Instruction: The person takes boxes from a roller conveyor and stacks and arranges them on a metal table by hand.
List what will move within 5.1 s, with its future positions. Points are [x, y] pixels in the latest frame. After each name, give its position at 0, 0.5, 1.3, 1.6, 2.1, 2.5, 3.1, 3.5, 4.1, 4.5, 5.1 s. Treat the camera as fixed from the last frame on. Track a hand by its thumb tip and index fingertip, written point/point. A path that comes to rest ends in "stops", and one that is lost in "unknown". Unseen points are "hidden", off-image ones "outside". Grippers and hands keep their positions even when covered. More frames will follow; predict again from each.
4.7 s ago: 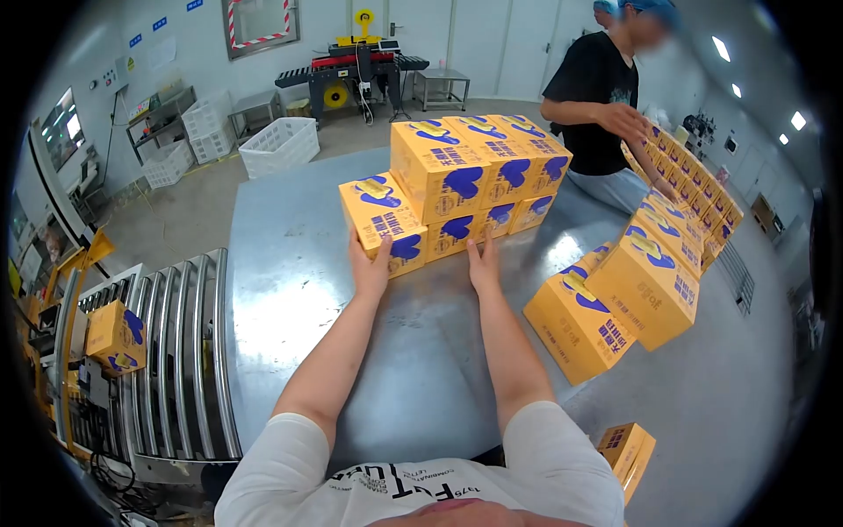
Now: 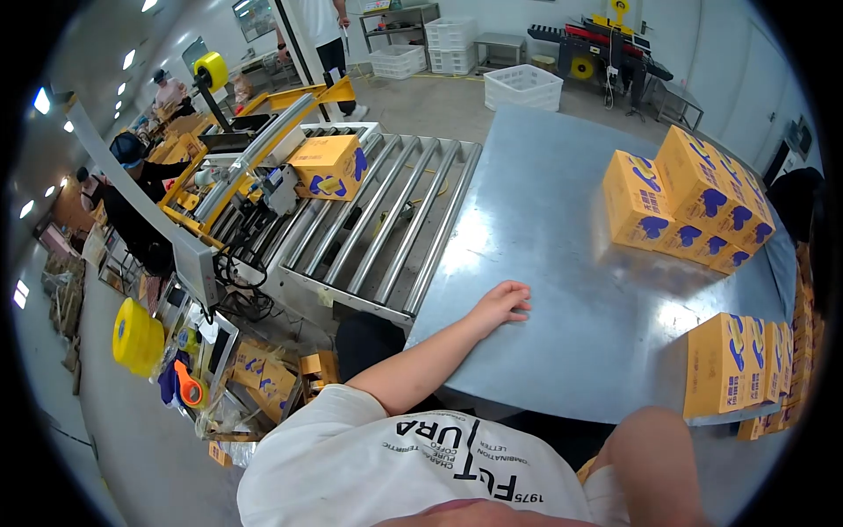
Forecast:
yellow carton with purple print: [328, 167] [328, 167] [328, 167] [328, 167] [343, 170] [414, 187] [487, 272] [614, 241] hidden hidden outside
left hand: [526, 290]/[529, 290] [527, 289]/[531, 291] [511, 285]/[553, 307] [538, 312]/[544, 316] [360, 146]/[330, 148] [445, 207]/[397, 188] [428, 284]/[428, 253] [379, 284]/[399, 218] [552, 327]/[560, 320] [561, 313]/[564, 304] [553, 313]/[555, 305]

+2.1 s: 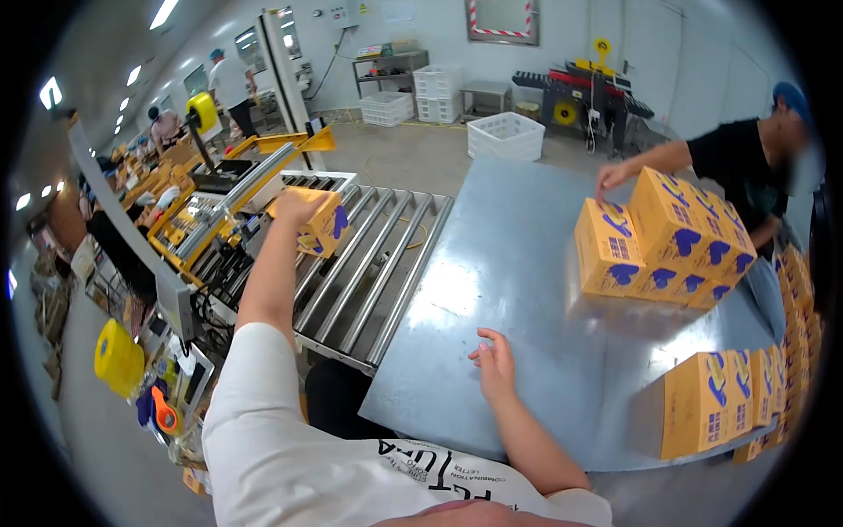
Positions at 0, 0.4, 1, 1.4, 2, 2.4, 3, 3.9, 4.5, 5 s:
yellow carton with purple print: [316, 221] [376, 243] [442, 328] [556, 300] hidden hidden hidden hidden hidden hidden
left hand: [332, 200]/[306, 199] [406, 263]/[363, 242] [386, 337]/[390, 307] [323, 337]/[346, 278] [508, 381]/[519, 373] [520, 366]/[526, 356] [514, 365]/[517, 358] [539, 363]/[544, 355] [538, 348]/[537, 348] [537, 349]/[535, 348]
right hand: [481, 345]/[480, 333] [478, 341]/[485, 325] [471, 372]/[519, 306] [577, 362]/[564, 305] unknown

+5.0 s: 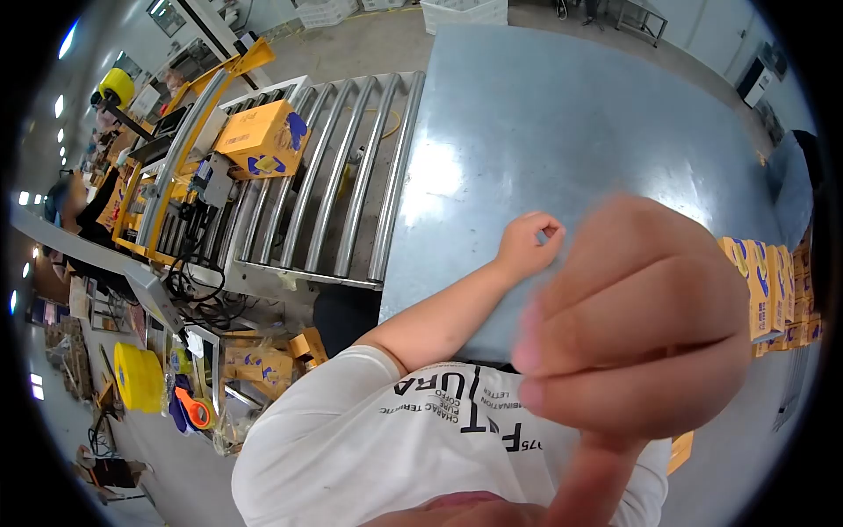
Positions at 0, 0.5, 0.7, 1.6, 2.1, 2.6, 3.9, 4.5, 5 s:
yellow carton with purple print: [263, 140] [263, 140] [263, 140] [263, 140] [263, 140] [394, 128] [612, 367] [602, 321] [592, 339]
yellow carton with purple print: hidden [212, 148] [212, 148] [212, 148] [212, 148] [212, 148] [212, 148] [450, 130] [480, 116]
left hand: [559, 233]/[557, 231] [561, 239]/[557, 237] [561, 238]/[558, 236] [571, 255]/[566, 253] [568, 249]/[566, 246] [571, 264]/[569, 262] [578, 282]/[595, 245] [567, 256]/[590, 240] [575, 270]/[589, 241]
right hand: [537, 497]/[542, 383] [513, 490]/[509, 387] [510, 515]/[503, 420] [462, 306]/[467, 278] [484, 259]/[488, 234] [487, 120]/[496, 92] [587, 202]/[583, 157] [509, 116]/[505, 98] [522, 157]/[516, 95]

